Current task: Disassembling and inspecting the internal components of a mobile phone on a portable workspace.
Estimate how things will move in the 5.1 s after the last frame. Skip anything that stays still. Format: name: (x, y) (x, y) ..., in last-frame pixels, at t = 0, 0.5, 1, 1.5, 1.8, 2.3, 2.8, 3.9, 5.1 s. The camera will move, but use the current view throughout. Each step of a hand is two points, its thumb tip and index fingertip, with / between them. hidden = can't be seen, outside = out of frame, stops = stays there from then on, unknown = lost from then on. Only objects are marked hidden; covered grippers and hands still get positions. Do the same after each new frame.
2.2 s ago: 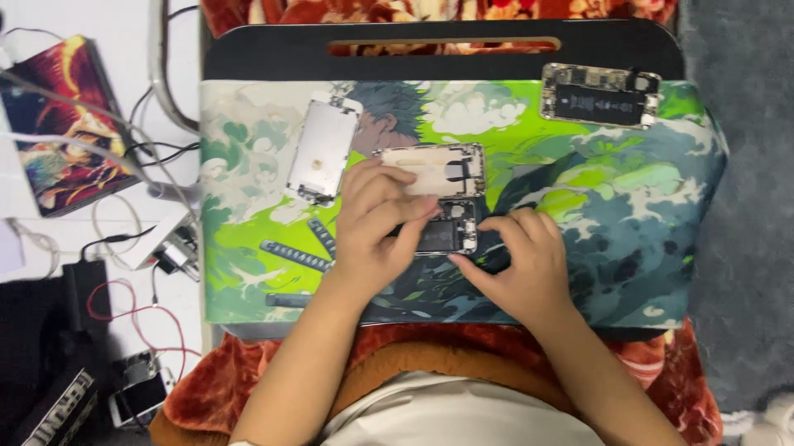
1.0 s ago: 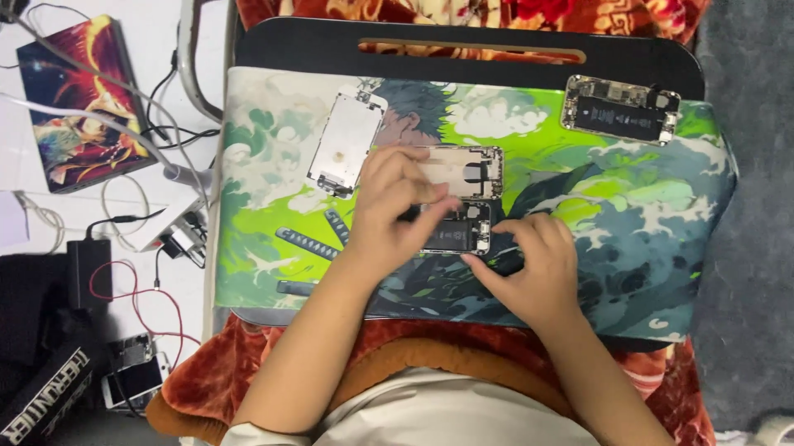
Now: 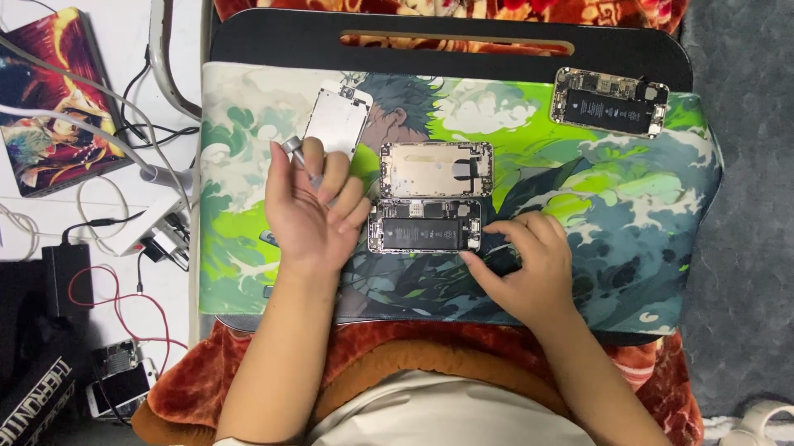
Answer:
small gray precision screwdriver: (306, 168) (323, 175) (333, 177) (329, 181) (330, 183) (330, 180) (332, 181) (337, 182) (322, 178)
left hand: (266, 143)/(306, 180) (334, 162)/(326, 191) (317, 171)/(335, 198) (308, 154)/(333, 207) (311, 156)/(333, 208) (367, 174)/(336, 211) (369, 176)/(337, 210) (307, 158)/(336, 210) (349, 182)/(334, 209)
right hand: (466, 252)/(487, 231) (468, 251)/(486, 233) (470, 249)/(486, 232) (470, 248)/(487, 231) (469, 250)/(486, 233) (470, 248)/(486, 232) (472, 249)/(486, 233) (449, 254)/(470, 193) (484, 279)/(511, 211)

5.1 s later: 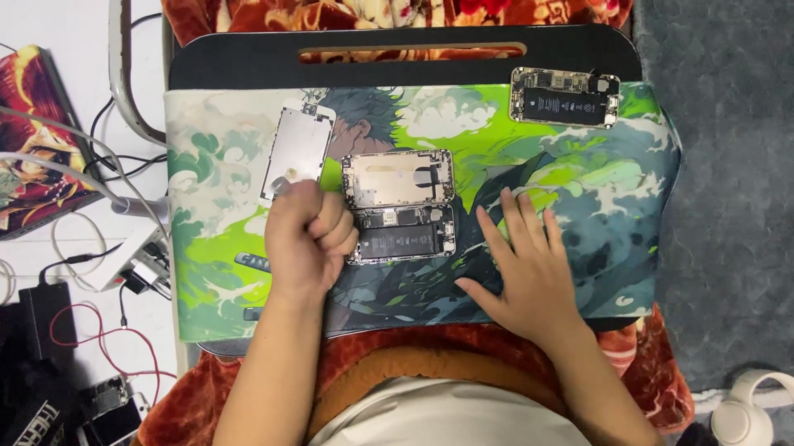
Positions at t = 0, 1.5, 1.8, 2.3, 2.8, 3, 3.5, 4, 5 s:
left hand: (315, 196)/(302, 223) (261, 183)/(298, 221) (297, 178)/(299, 215) (277, 173)/(295, 224) (280, 179)/(300, 221) (280, 183)/(298, 222) (277, 182)/(296, 222) (251, 179)/(293, 221) (311, 173)/(300, 223)
right hand: (460, 279)/(480, 210) (541, 233)/(584, 175) (513, 222)/(541, 160) (576, 248)/(628, 207) (504, 223)/(498, 171) (483, 169)/(444, 123) (556, 212)/(536, 160) (621, 225)/(628, 228) (498, 229)/(507, 190)

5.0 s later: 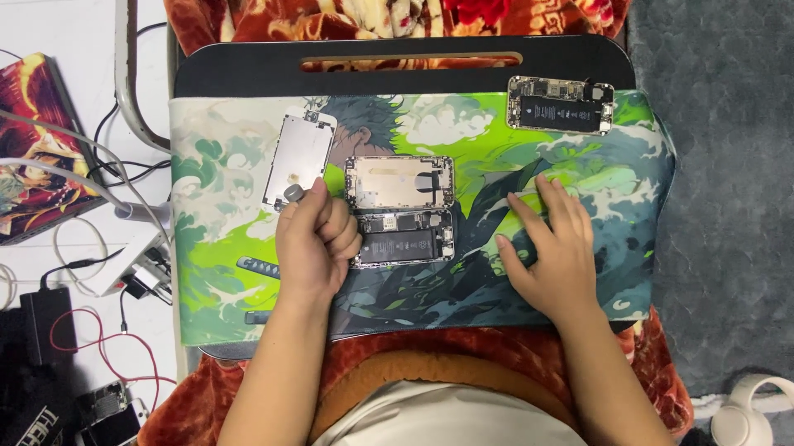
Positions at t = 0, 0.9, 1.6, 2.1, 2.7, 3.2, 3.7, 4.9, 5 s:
right hand: (499, 234)/(507, 196) (500, 234)/(507, 196) (600, 185)/(652, 134) (619, 182)/(657, 133) (660, 163)/(662, 137) (660, 166)/(665, 140) (661, 168)/(665, 143) (619, 246)/(623, 205) (562, 256)/(566, 211)

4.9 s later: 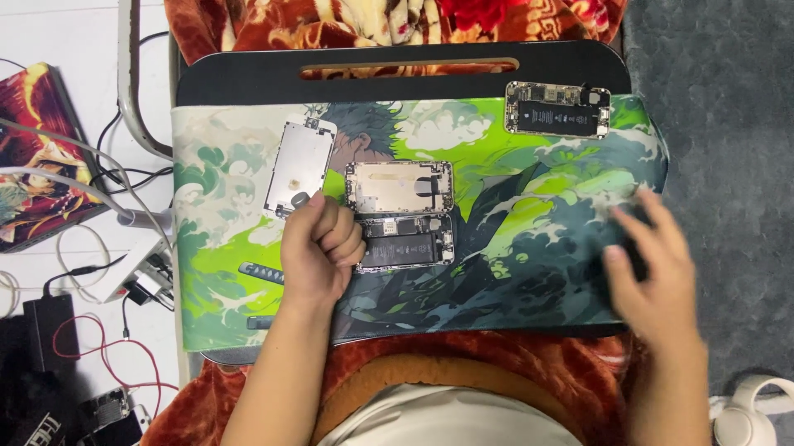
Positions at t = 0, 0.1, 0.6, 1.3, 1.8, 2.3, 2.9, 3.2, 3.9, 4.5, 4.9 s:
small gray precision screwdriver: (303, 204) (303, 205) (303, 205) (309, 207) (318, 209) (321, 209) (315, 213) (316, 213) (319, 217) stops
left hand: (315, 199)/(310, 239) (314, 200)/(311, 238) (313, 198)/(311, 237) (308, 199)/(314, 239) (288, 187)/(316, 235) (290, 186)/(320, 236) (354, 207)/(321, 238) (352, 207)/(322, 237) (269, 195)/(317, 244) (285, 192)/(319, 243) (291, 193)/(320, 243)
right hand: (613, 251)/(614, 210) (557, 261)/(559, 217) (486, 260)/(501, 200) stops

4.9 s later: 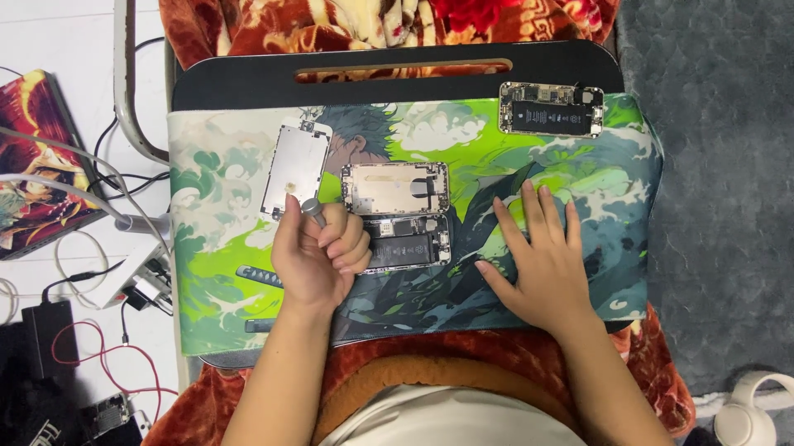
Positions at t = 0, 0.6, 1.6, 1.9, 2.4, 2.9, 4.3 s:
left hand: (288, 195)/(318, 245) (286, 194)/(315, 245) (361, 218)/(326, 248) (360, 217)/(326, 248) (362, 217)/(328, 248) (305, 207)/(323, 251) (368, 228)/(327, 255)

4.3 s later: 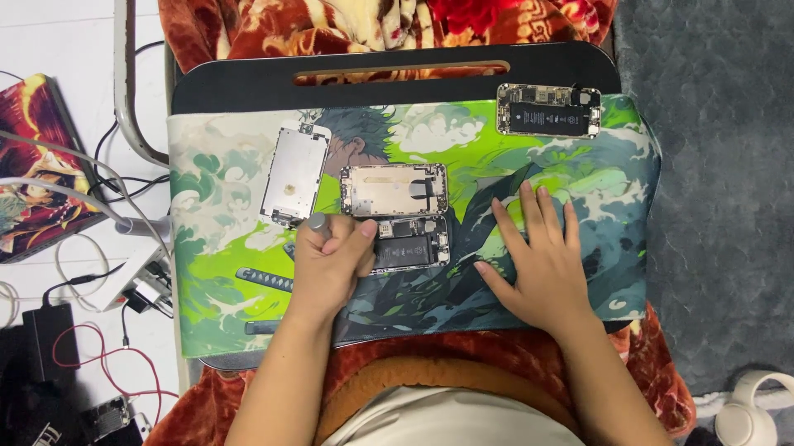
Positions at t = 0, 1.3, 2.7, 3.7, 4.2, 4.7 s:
small gray precision screwdriver: (324, 230) (350, 259) (343, 263) (330, 225) (316, 237) (312, 242)
left hand: (367, 229)/(327, 256) (382, 243)/(350, 276) (367, 239)/(343, 273) (284, 216)/(340, 216) (253, 210)/(332, 225) (248, 208)/(333, 223)

